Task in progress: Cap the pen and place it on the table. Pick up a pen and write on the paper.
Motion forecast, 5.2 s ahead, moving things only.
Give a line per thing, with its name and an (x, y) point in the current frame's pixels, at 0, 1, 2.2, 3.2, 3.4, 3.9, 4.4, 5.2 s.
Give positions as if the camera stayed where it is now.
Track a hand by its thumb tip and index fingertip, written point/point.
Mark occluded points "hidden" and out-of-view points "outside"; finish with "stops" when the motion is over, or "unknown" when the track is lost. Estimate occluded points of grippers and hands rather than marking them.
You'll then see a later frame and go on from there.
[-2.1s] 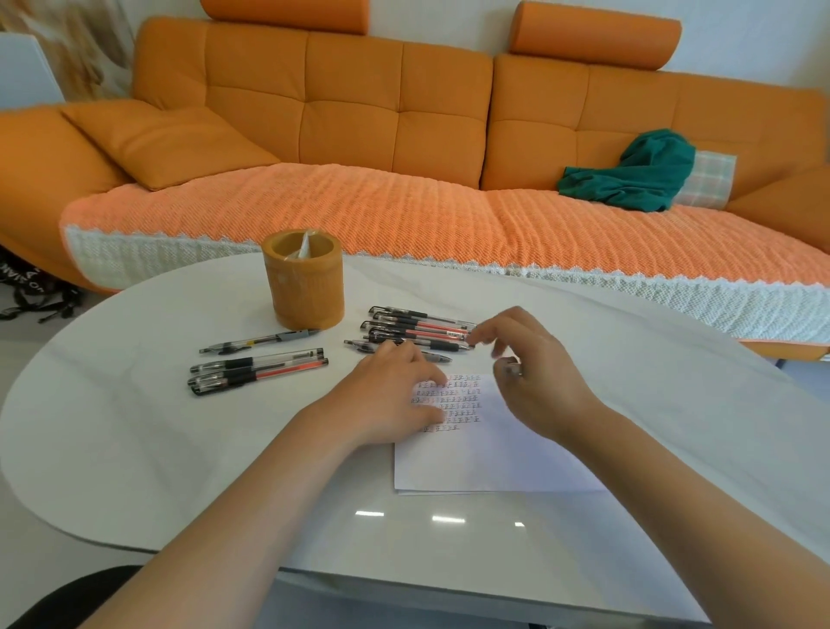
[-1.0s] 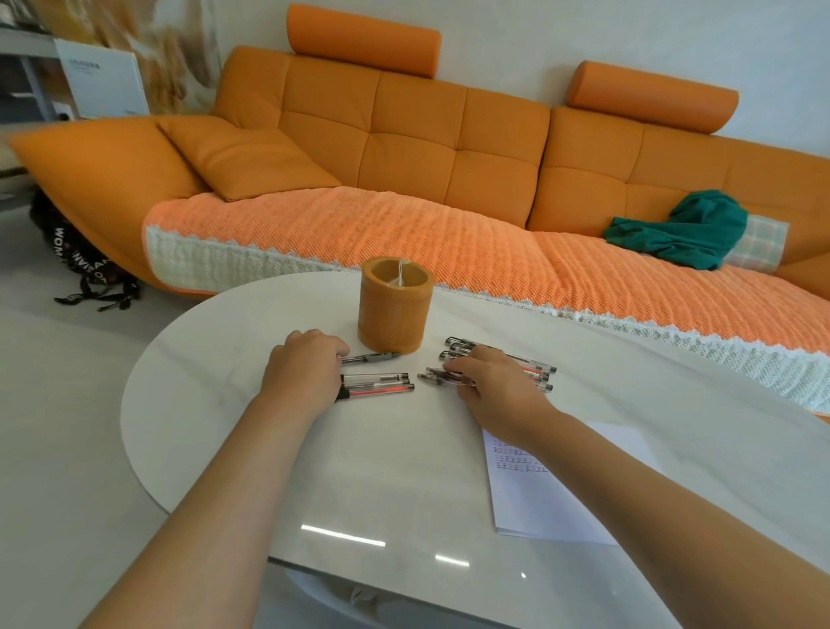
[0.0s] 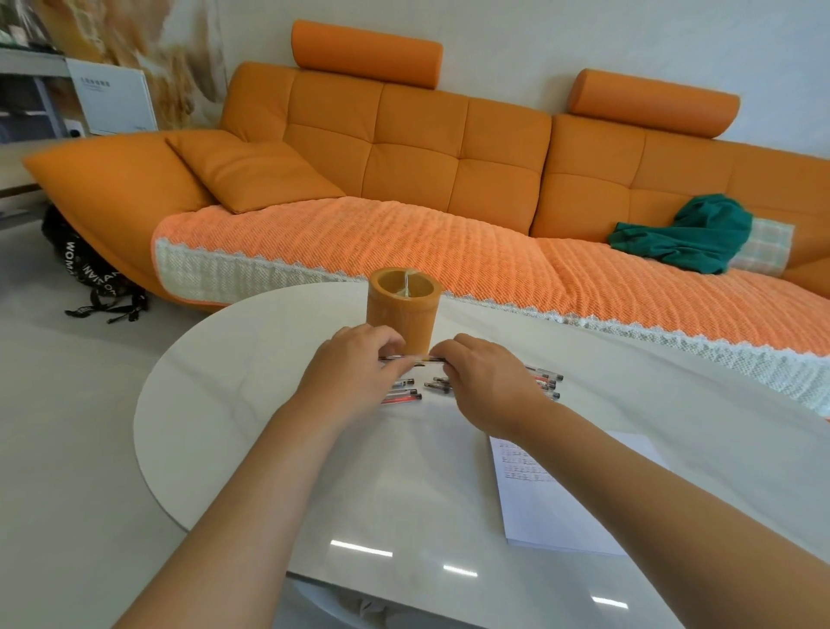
grey retractable pen: (423, 359) (606, 456) (661, 460) (633, 470) (633, 471) (638, 469) (636, 474) (655, 446)
left hand: (413, 353)/(407, 342) (559, 442)/(553, 429) (556, 454)/(560, 431) (559, 459)/(557, 428) (560, 460)/(557, 427) (560, 460)/(558, 429) (561, 460)/(559, 428) (552, 457)/(555, 429)
right hand: (447, 362)/(431, 355) (562, 456)/(624, 468) (591, 450)/(604, 450) (573, 473)/(593, 478) (575, 475)/(596, 478) (576, 475)/(598, 480) (574, 478)/(596, 483) (589, 435)/(600, 442)

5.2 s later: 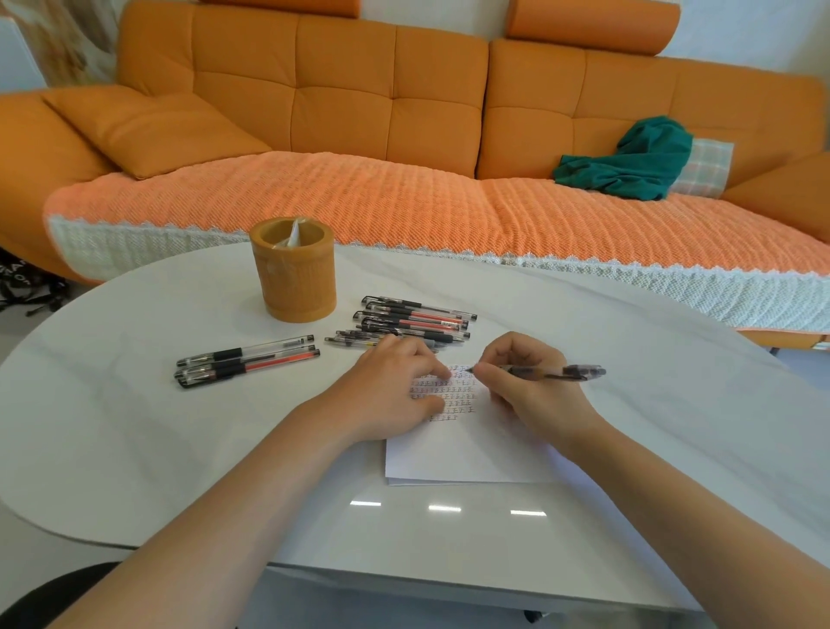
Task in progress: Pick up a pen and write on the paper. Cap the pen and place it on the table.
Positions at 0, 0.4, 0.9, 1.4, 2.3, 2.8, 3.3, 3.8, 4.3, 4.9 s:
grey retractable pen: (537, 372) (473, 357) (402, 351) (364, 343) (378, 327) hidden hidden hidden hidden hidden
red gel pen with black grip: (250, 368) (250, 368) (250, 368) (250, 368) (277, 357) (341, 345) (444, 357) (497, 368) (516, 365) (508, 345)
left hand: (448, 396)/(455, 368) (449, 431)/(447, 374) (380, 371)/(390, 350) (277, 362)/(278, 357) (295, 343)/(313, 344) (337, 340)/(344, 319) (411, 353)/(415, 344) (443, 363)/(448, 359) (458, 358)/(458, 356) (432, 369)/(435, 368)
right hand: (478, 369)/(486, 375) (455, 360)/(460, 354) (403, 349)/(441, 370) (370, 341)/(360, 340) (373, 331)/(372, 315) (392, 336)/(385, 340) (428, 357)/(411, 348) (458, 373)/(457, 360) (458, 358)/(463, 370) (515, 347)/(477, 353)

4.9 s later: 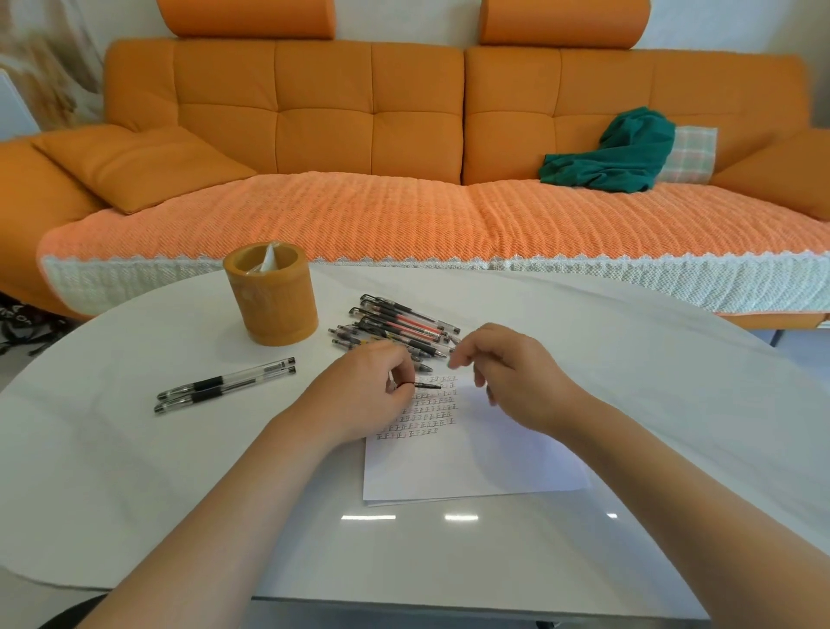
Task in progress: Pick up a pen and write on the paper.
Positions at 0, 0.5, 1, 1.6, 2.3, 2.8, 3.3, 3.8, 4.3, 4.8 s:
red gel pen with black grip: (477, 357) (488, 370) (495, 402) (493, 408) (494, 409) (495, 410) (493, 404) (492, 389) (488, 369) (479, 386)
left hand: (410, 385)/(413, 384) (437, 409)/(428, 378) (444, 414)/(436, 368) (442, 413)/(435, 369) (442, 414)/(434, 369) (441, 413)/(434, 371) (440, 411)/(433, 368) (421, 388)/(423, 376) (416, 359)/(425, 357) (447, 383)/(446, 400)
right hand: (492, 356)/(452, 365) (461, 378)/(439, 390) (453, 423)/(464, 419) (452, 425)/(471, 423) (452, 425)/(470, 424) (451, 427)/(468, 427) (455, 393)/(443, 394) (486, 354)/(468, 327) (473, 372)/(458, 364) (448, 399)/(463, 402)

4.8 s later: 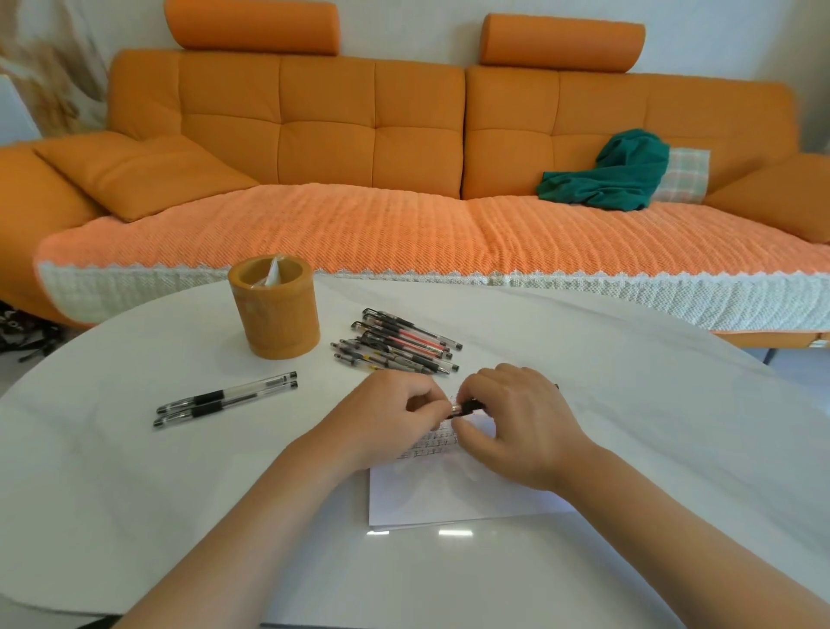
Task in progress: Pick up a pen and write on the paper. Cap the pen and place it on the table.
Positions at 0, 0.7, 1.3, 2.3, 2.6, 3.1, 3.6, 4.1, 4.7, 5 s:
red gel pen with black grip: (485, 405) (464, 395) (400, 390) (357, 367) stops
clear gel pen with black grip: (226, 405) (226, 405) (226, 405) (334, 375) (388, 373) (429, 384) (470, 393) (479, 402) (486, 398) (483, 364)
left hand: (451, 401)/(450, 418) (441, 386)/(430, 409) (289, 380)/(296, 358) (297, 377)/(315, 370) (359, 377)/(376, 364) (390, 384)/(396, 374) (440, 394)/(441, 374) (449, 400)/(449, 400) (441, 393)/(441, 394) (426, 407)/(421, 398)
right hand: (453, 417)/(467, 420) (428, 417)/(444, 399) (404, 392)/(395, 383) (383, 350)/(359, 340) (392, 378)/(372, 370) (476, 381)/(459, 376) (465, 398)/(455, 390) (459, 399)/(456, 404) (455, 392)/(446, 385) (502, 374)/(462, 374)

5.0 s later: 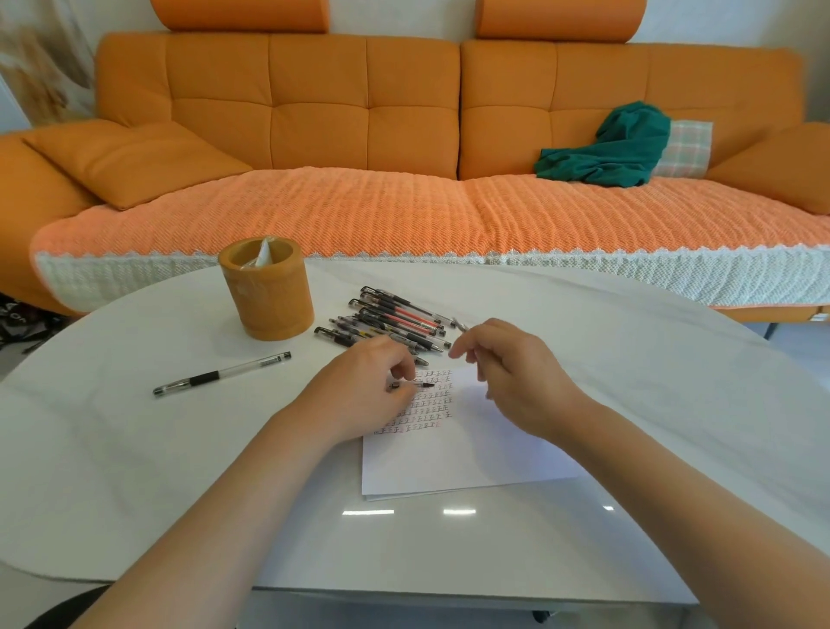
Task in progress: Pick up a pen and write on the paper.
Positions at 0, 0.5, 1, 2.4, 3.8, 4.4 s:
clear gel pen with black grip: (477, 342) (498, 375) (502, 390) (502, 399) (497, 380) (489, 360)
left hand: (418, 383)/(413, 375) (441, 405)/(432, 373) (443, 407)/(434, 371) (444, 407)/(434, 369) (423, 392)/(425, 362) (407, 360)/(414, 362)
right hand: (493, 348)/(453, 349) (468, 387)/(444, 381) (455, 412)/(464, 413) (452, 419)/(466, 418) (471, 365)/(440, 361) (467, 361)/(453, 352)

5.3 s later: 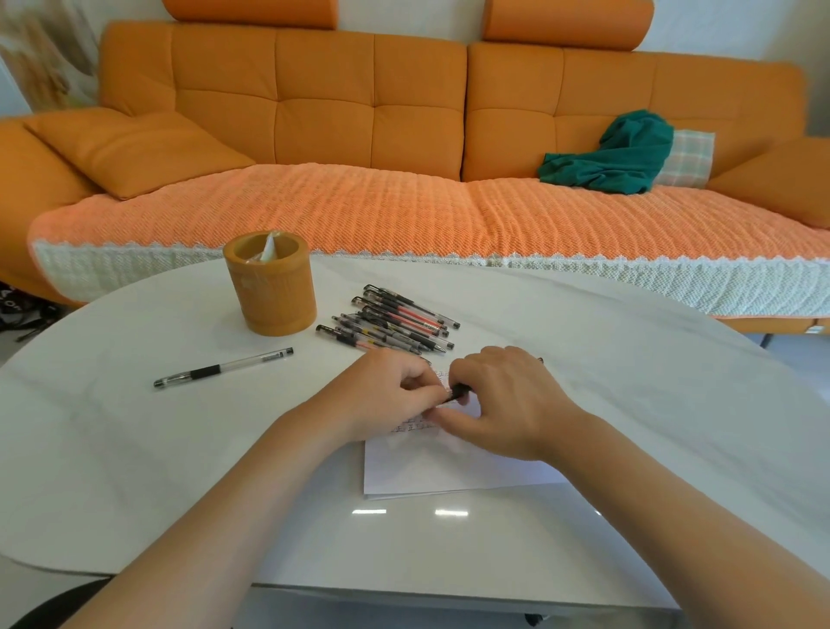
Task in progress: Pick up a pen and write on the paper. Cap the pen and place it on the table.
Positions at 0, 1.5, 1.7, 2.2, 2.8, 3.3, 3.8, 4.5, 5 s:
clear gel pen with black grip: (473, 386) (350, 352) (349, 345) (344, 345) stops
clear gel pen with black grip: (224, 368) (209, 381) (221, 385) (337, 350) (425, 359) (476, 367) (485, 375) (482, 366) (493, 363)
left hand: (448, 389)/(444, 405) (249, 362)/(269, 356) (261, 361)/(278, 357) (343, 340)/(357, 329) (409, 359)/(418, 345) (431, 365)/(435, 363) (438, 369)/(440, 362) (417, 368)/(416, 364) (443, 392)/(432, 372)
right hand: (433, 402)/(466, 406) (362, 352)/(348, 349) (360, 344)/(348, 340) (365, 349)/(352, 343) (453, 350)/(440, 325) (481, 364)/(469, 354) (447, 365)/(451, 375) (475, 360)/(456, 345) (457, 361)/(441, 353)

